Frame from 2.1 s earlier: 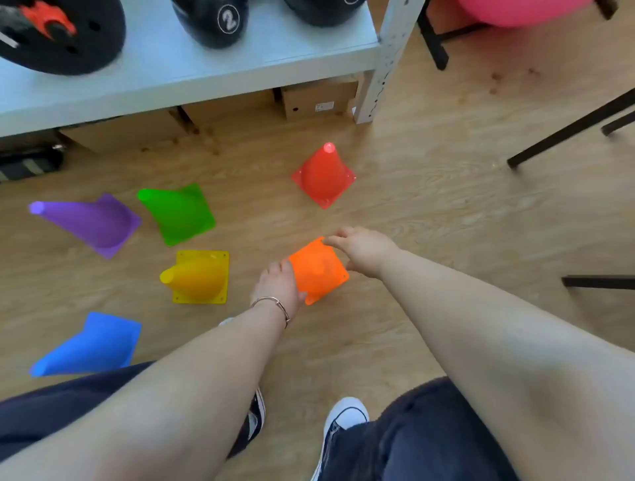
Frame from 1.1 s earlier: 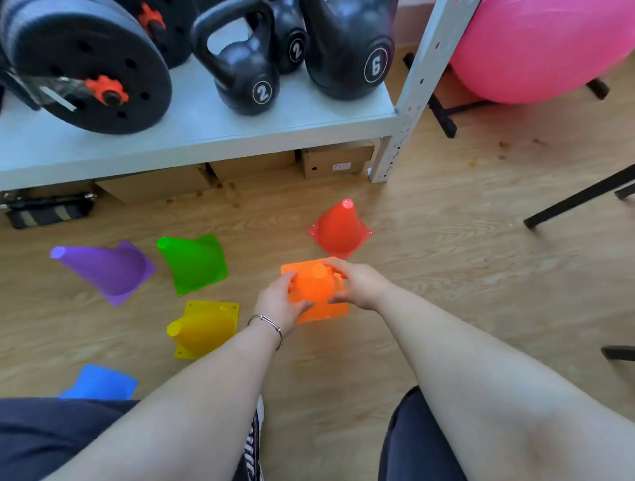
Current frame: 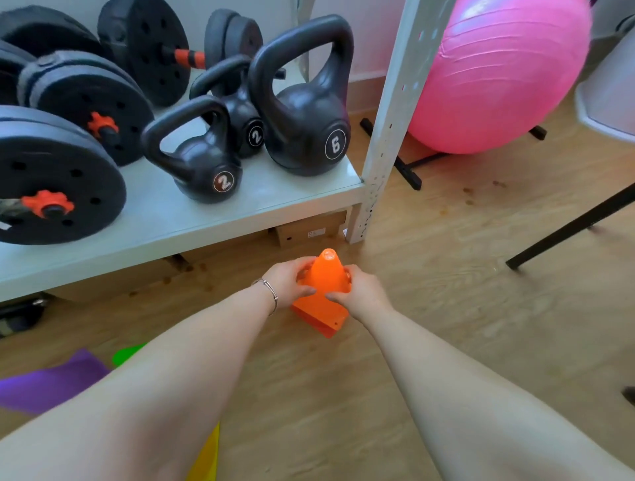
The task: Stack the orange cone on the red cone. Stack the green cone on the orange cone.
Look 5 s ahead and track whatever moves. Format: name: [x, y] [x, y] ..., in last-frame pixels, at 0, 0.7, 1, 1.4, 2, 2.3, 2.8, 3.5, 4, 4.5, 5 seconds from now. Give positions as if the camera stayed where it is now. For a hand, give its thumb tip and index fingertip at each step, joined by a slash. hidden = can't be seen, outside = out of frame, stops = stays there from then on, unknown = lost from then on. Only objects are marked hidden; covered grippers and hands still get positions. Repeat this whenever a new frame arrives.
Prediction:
orange cone: [326, 286] [324, 297] [323, 299] [306, 334] [297, 347] [286, 357] stops
green cone: [126, 354] [126, 354] [126, 354] [126, 354] [126, 354] [126, 354] [126, 354] [126, 354] [126, 354] [155, 360] [181, 321]
left hand: [315, 293]/[318, 258] [313, 305]/[316, 272] [310, 307]/[313, 277] [298, 351]/[292, 323] [291, 366]/[278, 337] [277, 362]/[263, 328] [177, 332]/[144, 293] [92, 407]/[63, 371] [137, 395]/[119, 363] [144, 380]/[133, 344] [167, 336]/[157, 291]
right hand: [324, 295]/[343, 270] [327, 306]/[341, 286] [328, 314]/[339, 286] [320, 349]/[317, 310] [315, 357]/[305, 318] [315, 334]/[309, 299] [246, 302]/[242, 260] [181, 343]/[169, 307] [172, 361]/[159, 331] [169, 364]/[159, 323] [199, 330]/[191, 281]

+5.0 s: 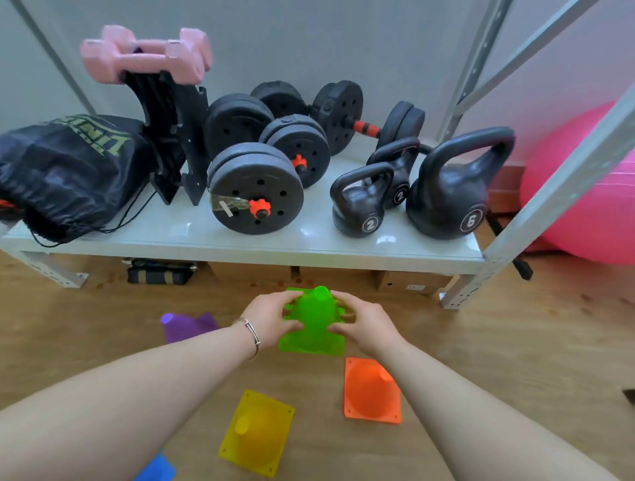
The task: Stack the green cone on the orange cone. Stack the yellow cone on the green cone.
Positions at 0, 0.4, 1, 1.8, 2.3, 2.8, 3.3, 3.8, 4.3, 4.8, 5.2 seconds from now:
green cone: [316, 319] [376, 337] [379, 381] [375, 390] [370, 395] stops
yellow cone: [256, 431] [256, 431] [256, 431] [256, 431] [256, 431] [256, 431] [256, 431] [256, 431] [258, 417] [288, 378] [359, 369]
left hand: [302, 326]/[302, 291] [362, 344]/[363, 307] [365, 391]/[364, 356] [357, 396]/[360, 367] [349, 339]/[340, 304] [280, 281]/[267, 244] [220, 390]/[210, 357] [228, 439]/[229, 398] [242, 438]/[242, 396] [276, 392]/[272, 349] [343, 380]/[335, 340]
right hand: [328, 332]/[329, 292] [390, 349]/[387, 305] [391, 393]/[389, 354] [389, 404]/[386, 368] [394, 353]/[403, 324] [320, 296]/[337, 260] [294, 358]/[303, 324] [275, 438]/[277, 401] [267, 440]/[273, 389] [295, 397]/[304, 347] [365, 386]/[368, 335]

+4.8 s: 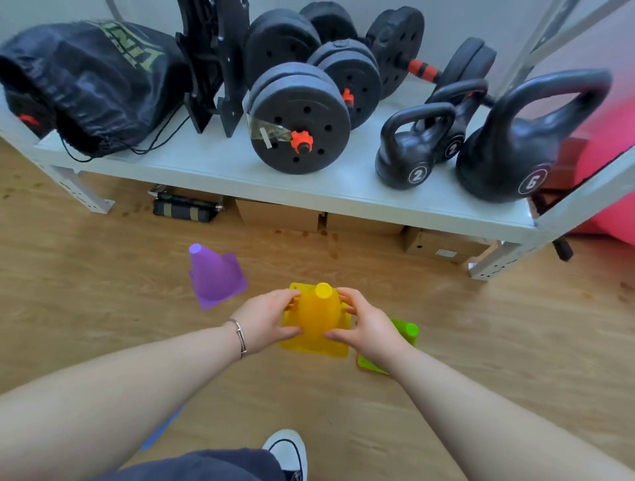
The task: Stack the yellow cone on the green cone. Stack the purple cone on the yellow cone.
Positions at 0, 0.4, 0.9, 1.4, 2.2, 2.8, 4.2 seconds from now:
yellow cone: [317, 317] [388, 315] [399, 339] [392, 345] [385, 347] [379, 358] [379, 358]
left hand: [303, 330]/[301, 290] [374, 327]/[368, 288] [390, 345]/[386, 313] [384, 351]/[381, 324] [381, 350]/[377, 325] [370, 299]/[365, 263] [195, 296]/[182, 264]
right hand: [323, 337]/[334, 291] [398, 334]/[405, 287] [410, 357]/[420, 317] [404, 364]/[413, 328] [401, 363]/[411, 329] [417, 319]/[436, 288] [228, 269]/[224, 249]

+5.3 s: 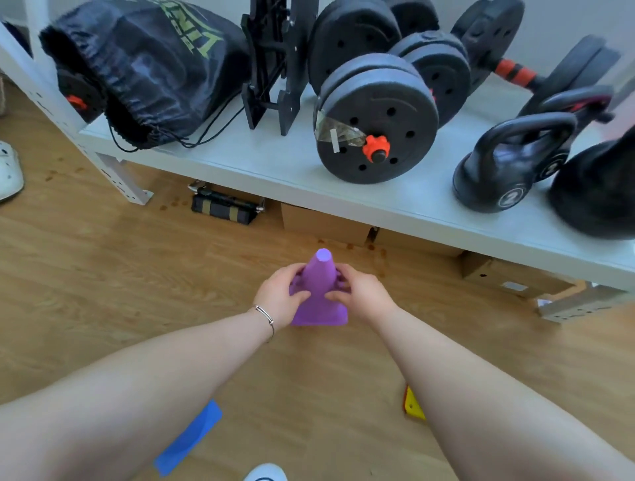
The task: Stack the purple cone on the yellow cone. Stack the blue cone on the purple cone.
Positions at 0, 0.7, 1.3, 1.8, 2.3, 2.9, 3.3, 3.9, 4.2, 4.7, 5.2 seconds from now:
purple cone: [320, 290] [498, 338] [489, 401] [469, 403] [463, 401] [456, 390] stops
blue cone: [189, 437] [189, 437] [189, 437] [189, 437] [189, 437] [189, 437] [189, 437] [189, 437] [189, 437] [189, 437] [158, 427]
left hand: [306, 293]/[308, 267] [475, 344]/[485, 301] [469, 404]/[480, 369] [447, 402]/[464, 375] [444, 403]/[450, 370] [443, 353]/[427, 329] [398, 261]/[385, 228] [199, 337]/[183, 305] [122, 378]/[99, 350] [123, 449]/[107, 425] [154, 450]/[139, 428]
right hand: [328, 295]/[331, 267] [514, 349]/[510, 309] [500, 415]/[500, 380] [475, 413]/[481, 381] [473, 414]/[481, 385] [508, 358]/[524, 332] [435, 289]/[454, 262] [289, 303]/[301, 276] [235, 328]/[236, 307] [192, 389]/[176, 370] [188, 425]/[172, 388]

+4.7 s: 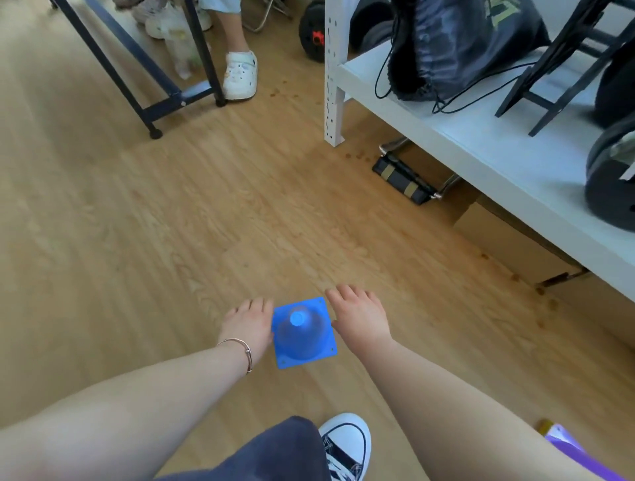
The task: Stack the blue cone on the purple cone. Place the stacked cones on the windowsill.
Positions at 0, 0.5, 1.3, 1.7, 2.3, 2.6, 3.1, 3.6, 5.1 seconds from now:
blue cone: [303, 331] [302, 332] [455, 322] [594, 372] outside outside outside outside outside
left hand: [272, 330]/[267, 306] [288, 346]/[282, 323] [424, 329]/[432, 289] [552, 364]/[571, 316] outside outside outside/[608, 479] outside/[591, 461] [537, 452]/[541, 468]
right hand: [338, 321]/[331, 297] [318, 345]/[314, 308] [464, 349]/[478, 304] [598, 403]/[628, 355] outside outside outside outside outside

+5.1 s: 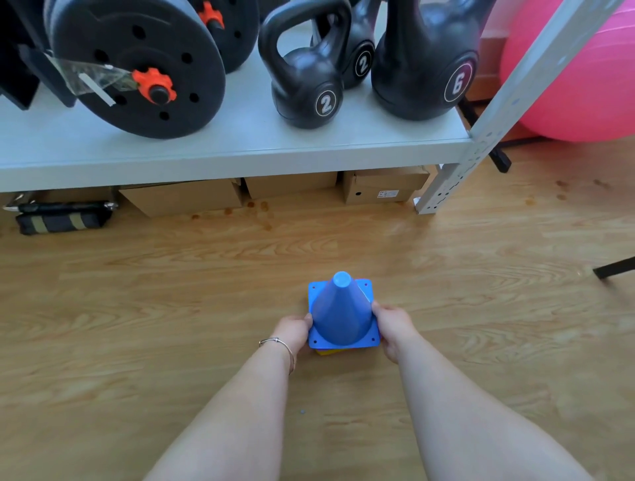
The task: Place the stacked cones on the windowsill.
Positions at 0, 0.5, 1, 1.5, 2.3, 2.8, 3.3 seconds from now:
blue cone: [342, 311] [386, 314] hidden hidden hidden hidden hidden
left hand: [312, 318]/[320, 326] [334, 328]/[323, 326] unknown
right hand: [371, 305]/[366, 312] [444, 294]/[427, 312] unknown

